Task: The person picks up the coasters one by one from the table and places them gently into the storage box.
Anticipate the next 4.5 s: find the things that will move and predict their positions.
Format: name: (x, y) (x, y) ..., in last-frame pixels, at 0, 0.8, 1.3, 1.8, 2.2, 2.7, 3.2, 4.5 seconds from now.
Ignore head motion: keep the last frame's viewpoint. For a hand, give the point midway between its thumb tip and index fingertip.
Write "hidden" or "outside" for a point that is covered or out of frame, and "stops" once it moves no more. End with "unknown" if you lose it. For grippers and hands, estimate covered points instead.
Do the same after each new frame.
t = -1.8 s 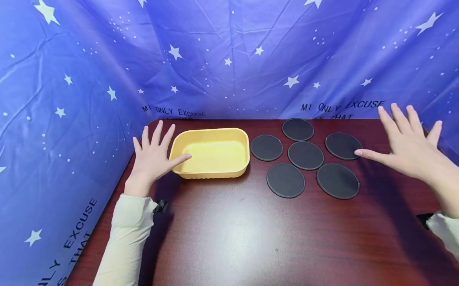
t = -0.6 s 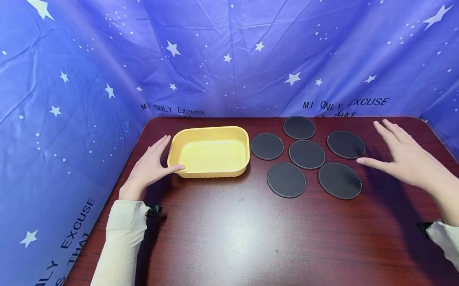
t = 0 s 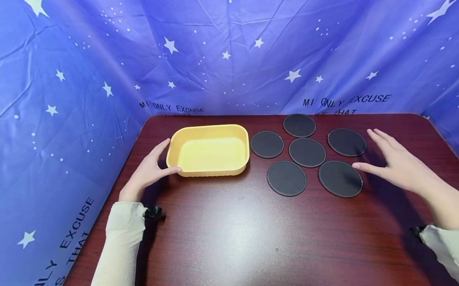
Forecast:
round black coaster: (341, 179) (341, 179) (341, 179) (341, 179) (341, 179) (340, 179) (341, 180) (321, 166)
right hand: (369, 146) (361, 162) (363, 169) (365, 171) (356, 178) (350, 178) (359, 173) (344, 160)

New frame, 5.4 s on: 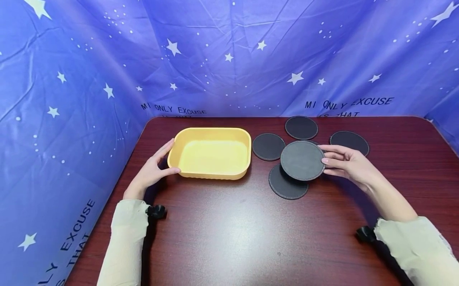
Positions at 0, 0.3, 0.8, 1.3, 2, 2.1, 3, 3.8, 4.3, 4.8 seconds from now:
round black coaster: (303, 160) (295, 159) (279, 155) (257, 147) (229, 143) (224, 144) (199, 140) (201, 152) (201, 155) (200, 156)
right hand: (326, 155) (317, 153) (301, 148) (277, 140) (249, 138) (244, 139) (216, 139) (215, 147) stops

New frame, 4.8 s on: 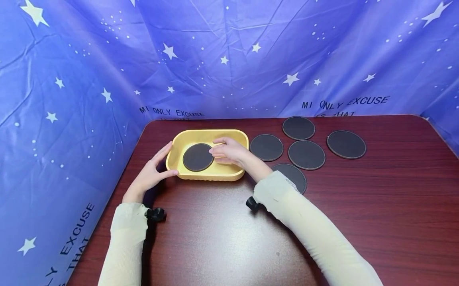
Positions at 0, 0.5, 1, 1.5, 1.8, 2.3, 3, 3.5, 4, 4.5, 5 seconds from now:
right hand: (214, 147) (216, 146) (218, 147) (223, 147) (227, 147) (234, 148) (246, 149) (262, 148) (284, 144) (316, 134) (348, 129)

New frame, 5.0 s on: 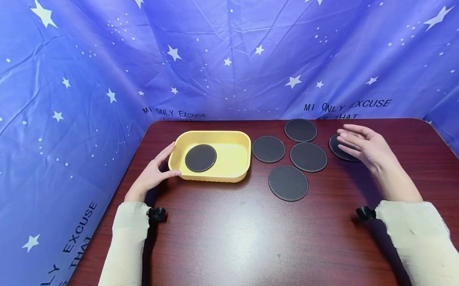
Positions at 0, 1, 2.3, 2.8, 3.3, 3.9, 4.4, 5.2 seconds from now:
round black coaster: (349, 147) (348, 148) hidden hidden hidden (338, 141) (323, 141) (302, 142)
right hand: (350, 131) (365, 144) unknown

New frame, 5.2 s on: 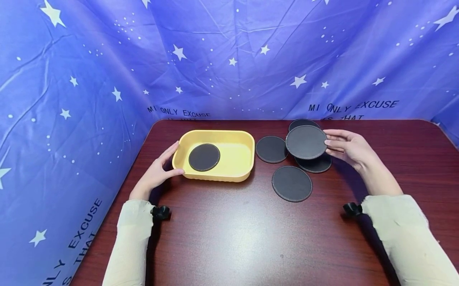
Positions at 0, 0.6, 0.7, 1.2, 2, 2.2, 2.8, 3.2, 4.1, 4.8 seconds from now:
round black coaster: (306, 142) (295, 141) (292, 140) (281, 141) (259, 144) (253, 145) (243, 146) (236, 147) (213, 149) (207, 156)
right hand: (330, 137) (318, 136) (315, 136) (303, 135) (280, 137) (274, 137) (264, 138) (256, 140) (229, 142) (221, 150)

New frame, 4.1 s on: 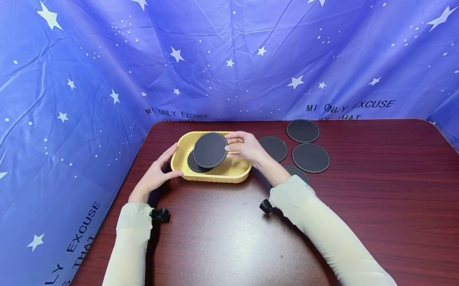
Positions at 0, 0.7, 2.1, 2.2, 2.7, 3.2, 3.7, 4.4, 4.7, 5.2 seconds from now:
round black coaster: (211, 150) (205, 157) (201, 159) stops
right hand: (228, 143) (219, 151) (228, 142) (231, 141) (250, 140) (276, 138) (305, 138) (329, 144) (329, 150) (324, 156)

